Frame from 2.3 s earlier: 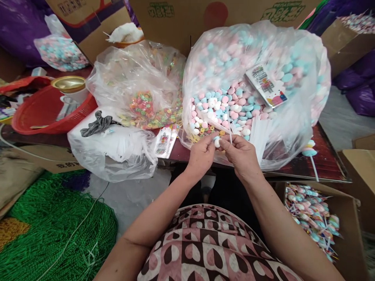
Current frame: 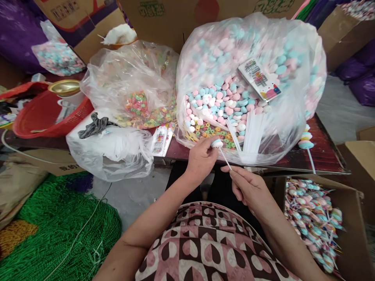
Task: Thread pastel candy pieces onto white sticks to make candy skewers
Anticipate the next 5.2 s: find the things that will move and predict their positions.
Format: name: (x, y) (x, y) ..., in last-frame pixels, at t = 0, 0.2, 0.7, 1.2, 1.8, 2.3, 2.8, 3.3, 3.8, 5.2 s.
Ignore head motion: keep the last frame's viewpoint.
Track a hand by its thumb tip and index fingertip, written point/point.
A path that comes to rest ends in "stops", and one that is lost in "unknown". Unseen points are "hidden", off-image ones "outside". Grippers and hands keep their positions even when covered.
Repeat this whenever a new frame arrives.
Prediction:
white skewer stick: (226, 160) (226, 161) (227, 160) (234, 164) (237, 153) (234, 154) (222, 151) (226, 154) stops
blue and white candy pair: (217, 144) (219, 146) (220, 147) (232, 158) (237, 150) (233, 152) (224, 154) (228, 156) stops
orange candy ring: hidden hidden hidden hidden hidden hidden (211, 131) (213, 135) (215, 134) (217, 136)
left hand: (215, 148)/(222, 138) (216, 151)/(225, 141) (220, 152)/(226, 142) (228, 160)/(241, 153) (207, 134)/(202, 135) (206, 136)/(211, 133) (213, 131)/(214, 128) (214, 134)/(214, 132) (218, 135)/(218, 133) (220, 135)/(222, 134)
right hand: (229, 169)/(220, 168) (227, 169)/(218, 169) (229, 166)/(221, 166) (232, 166)/(230, 174) (237, 158)/(232, 164) (233, 160)/(227, 164) (226, 161)/(219, 164) (229, 163)/(222, 164) (228, 163)/(222, 166) (231, 165)/(223, 167)

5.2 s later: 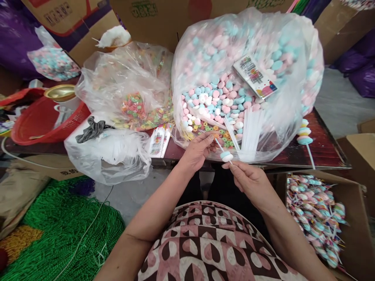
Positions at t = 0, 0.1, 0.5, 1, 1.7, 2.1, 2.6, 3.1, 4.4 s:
white skewer stick: (224, 153) (223, 155) (221, 154) (223, 154) (222, 148) (234, 142) (233, 143) (230, 141) (224, 135)
blue and white candy pair: (226, 157) (225, 158) (223, 158) (224, 156) (222, 148) (235, 145) (234, 148) (230, 144) (223, 134)
orange candy ring: (213, 136) (213, 137) (213, 139) (215, 141) (227, 139) (234, 138) (233, 141) (229, 137) (222, 128)
pink and white candy pair: hidden hidden hidden hidden hidden hidden hidden (200, 128) (215, 142)
left hand: (216, 135)/(219, 133) (217, 136)/(220, 135) (216, 135)/(219, 138) (215, 136)/(219, 136) (221, 135)/(228, 137) (213, 124)/(217, 122) (198, 126)/(198, 125) (199, 129)/(201, 129) unknown
right hand: (229, 164)/(221, 167) (229, 165)/(222, 168) (225, 165)/(218, 168) (227, 164)/(220, 166) (224, 153)/(222, 159) (233, 151)/(230, 157) (235, 152)/(231, 160) (228, 151)/(227, 152) (217, 138)/(219, 150)

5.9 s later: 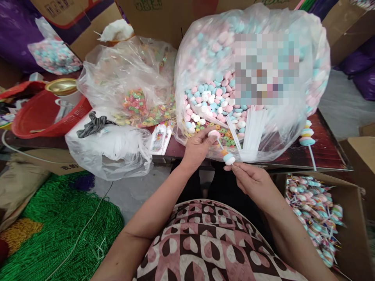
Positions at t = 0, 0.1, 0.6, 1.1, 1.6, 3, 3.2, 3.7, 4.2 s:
white skewer stick: (226, 154) (227, 154) (229, 153) (228, 153) (228, 156) (221, 156) (222, 154) (232, 151) (249, 145)
blue and white candy pair: (229, 159) (231, 159) (234, 157) (231, 158) (231, 161) (222, 158) (223, 156) (233, 152) (250, 147)
orange candy ring: (225, 153) (227, 153) (228, 151) (227, 152) (227, 155) (219, 151) (219, 150) (230, 148) (248, 140)
pink and white candy pair: (214, 135) (215, 136) (212, 135) (216, 135) (216, 136) (213, 140) (216, 140) (228, 144) (246, 134)
left hand: (219, 134)/(217, 127) (220, 136)/(219, 129) (214, 131)/(215, 126) (220, 135)/(220, 128) (216, 136)/(220, 128) (211, 141)/(216, 133) (213, 141)/(219, 133) (224, 149)/(235, 140) (203, 129)/(209, 121)
right hand: (231, 164)/(223, 168) (232, 164)/(223, 169) (237, 162)/(228, 167) (233, 164)/(225, 168) (233, 167)/(225, 171) (223, 165)/(215, 166) (223, 163)/(216, 165) (229, 159)/(227, 168) (248, 153)/(242, 157)

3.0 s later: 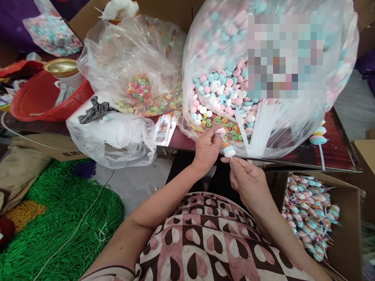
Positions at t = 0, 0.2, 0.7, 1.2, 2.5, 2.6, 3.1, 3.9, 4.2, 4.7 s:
white skewer stick: (229, 150) (230, 148) (241, 145) (259, 140) (230, 145) (231, 146) (232, 146) (244, 138) (251, 135) (252, 138)
blue and white candy pair: (230, 151) (230, 150) (241, 146) (260, 141) (233, 151) (235, 152) (236, 151) (246, 142) (253, 142) (253, 145)
orange candy ring: (226, 144) (227, 143) (238, 141) (258, 135) (230, 145) (231, 145) (232, 145) (244, 137) (251, 135) (252, 138)
pink and white candy pair: (220, 133) (223, 133) (236, 137) (257, 128) (227, 139) (228, 139) (229, 140) (242, 131) (251, 128) (251, 131)
green candy ring: hidden hidden hidden hidden (218, 121) (220, 129) (223, 133) (239, 126) (249, 122) (250, 125)
left hand: (217, 134)/(224, 126) (220, 134)/(226, 126) (231, 142)/(244, 134) (211, 121)/(217, 113) (223, 123)/(220, 120) (224, 126)/(223, 123) (222, 129)/(225, 128) (220, 120)/(229, 111) (200, 116)/(202, 117) (214, 113)/(212, 116)
right hand: (230, 159)/(221, 160) (231, 157)/(222, 158) (237, 153)/(234, 162) (257, 148)/(250, 152) (235, 158)/(225, 158) (235, 158)/(225, 159) (236, 159)/(226, 159) (244, 148)/(238, 154) (250, 147)/(244, 152) (251, 149)/(243, 154)

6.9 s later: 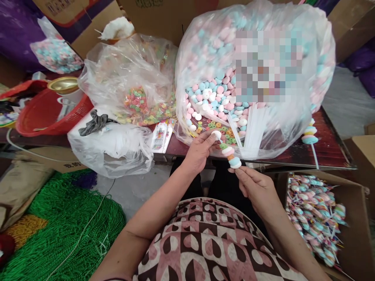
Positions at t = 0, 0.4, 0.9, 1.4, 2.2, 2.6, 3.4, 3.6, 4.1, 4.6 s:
white skewer stick: (231, 157) (232, 158) (227, 156) (230, 149) (243, 151) (347, 132) (325, 142) stops
blue and white candy pair: (235, 162) (236, 164) (230, 161) (233, 155) (252, 159) (355, 137) (325, 141) stops
orange candy ring: (231, 157) (232, 158) (227, 155) (230, 149) (246, 153) (348, 130) (324, 135) (324, 135) (324, 135) hidden
pink and white candy pair: (229, 151) (229, 152) (224, 150) (228, 143) (239, 148) (346, 125) (322, 132) stops
green candy ring: (224, 146) (225, 147) (222, 145) (225, 139) (233, 144) (340, 121) (319, 126) stops
white candy piece: (216, 135) (217, 137) (220, 138) (223, 132) (230, 138) (340, 115) (318, 122) stops
white skewer stick: hidden hidden hidden hidden hidden hidden hidden hidden (252, 126) (230, 153)
left hand: (219, 133)/(220, 132) (220, 139)/(222, 133) (220, 139)/(226, 133) (221, 135)/(225, 127) (224, 127)/(227, 123) (222, 130)/(223, 126) (218, 137)/(221, 135) (218, 138)/(222, 136) (218, 138)/(223, 135) (229, 141)/(234, 137)
right hand: (234, 169)/(227, 169) (237, 170)/(230, 172) (230, 166)/(224, 171) (229, 160)/(221, 163) (261, 161)/(251, 166) (353, 143)/(339, 148) (236, 130)/(236, 133) (236, 130)/(237, 134) (252, 127)/(249, 126) (234, 164)/(228, 166)

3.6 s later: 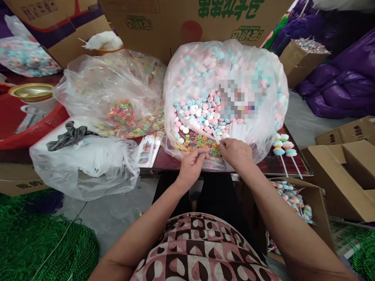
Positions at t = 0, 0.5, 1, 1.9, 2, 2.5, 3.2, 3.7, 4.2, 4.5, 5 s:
white skewer stick: hidden (235, 143) (217, 167) (228, 167) (230, 163) (199, 140) (186, 127) (207, 153) (215, 159) (213, 170) (212, 170)
blue and white candy pair: hidden hidden hidden hidden hidden hidden hidden (192, 152) (199, 156) (198, 155) (201, 155)
left hand: (205, 153)/(209, 151) (206, 152)/(210, 150) (216, 157)/(220, 152) (189, 139)/(191, 139) (182, 139)/(183, 141) (180, 150)/(181, 149) (178, 149)/(179, 147) (191, 145)/(193, 146) (204, 155)/(205, 152) (203, 153)/(201, 151) (204, 155)/(205, 151)
right hand: (221, 144)/(223, 147) (235, 144)/(232, 143) (221, 178)/(216, 180) (225, 168)/(217, 165) (226, 163)/(219, 159) (198, 143)/(197, 144) (185, 134)/(187, 138) (193, 152)/(193, 153) (206, 157)/(203, 158) (211, 173)/(202, 170) (211, 173)/(203, 173)

